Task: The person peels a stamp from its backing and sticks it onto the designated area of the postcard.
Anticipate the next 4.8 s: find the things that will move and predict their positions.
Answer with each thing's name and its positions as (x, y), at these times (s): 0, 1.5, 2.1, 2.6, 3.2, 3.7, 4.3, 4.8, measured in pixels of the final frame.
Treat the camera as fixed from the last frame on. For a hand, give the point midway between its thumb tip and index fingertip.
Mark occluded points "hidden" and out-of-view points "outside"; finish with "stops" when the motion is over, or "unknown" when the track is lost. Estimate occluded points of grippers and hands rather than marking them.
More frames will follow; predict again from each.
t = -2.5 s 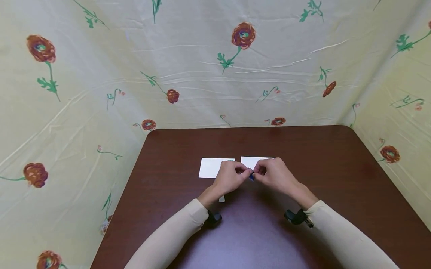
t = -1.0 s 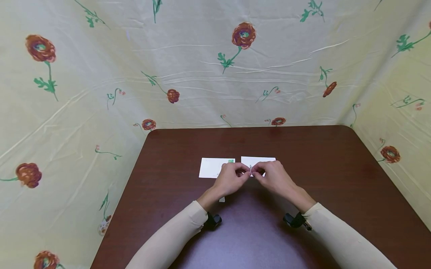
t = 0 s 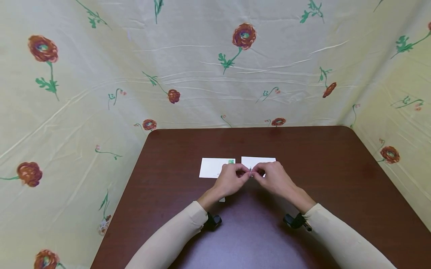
small white stamp backing paper: (251, 173) (256, 178) (256, 197) (257, 203) stops
right hand: (246, 174) (254, 176) (253, 195) (253, 196) (250, 181) (247, 177) (247, 178) (249, 174)

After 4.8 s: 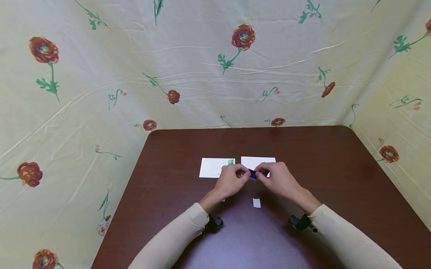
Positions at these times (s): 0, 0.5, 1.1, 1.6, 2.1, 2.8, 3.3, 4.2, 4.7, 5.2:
blue postage stamp: (253, 174) (254, 172) (264, 161) (268, 156) (271, 159) (271, 161) stops
left hand: (243, 173) (245, 168) (254, 158) (258, 153) (261, 156) (261, 159) stops
right hand: (249, 173) (251, 169) (260, 159) (264, 153) (267, 156) (267, 159) stops

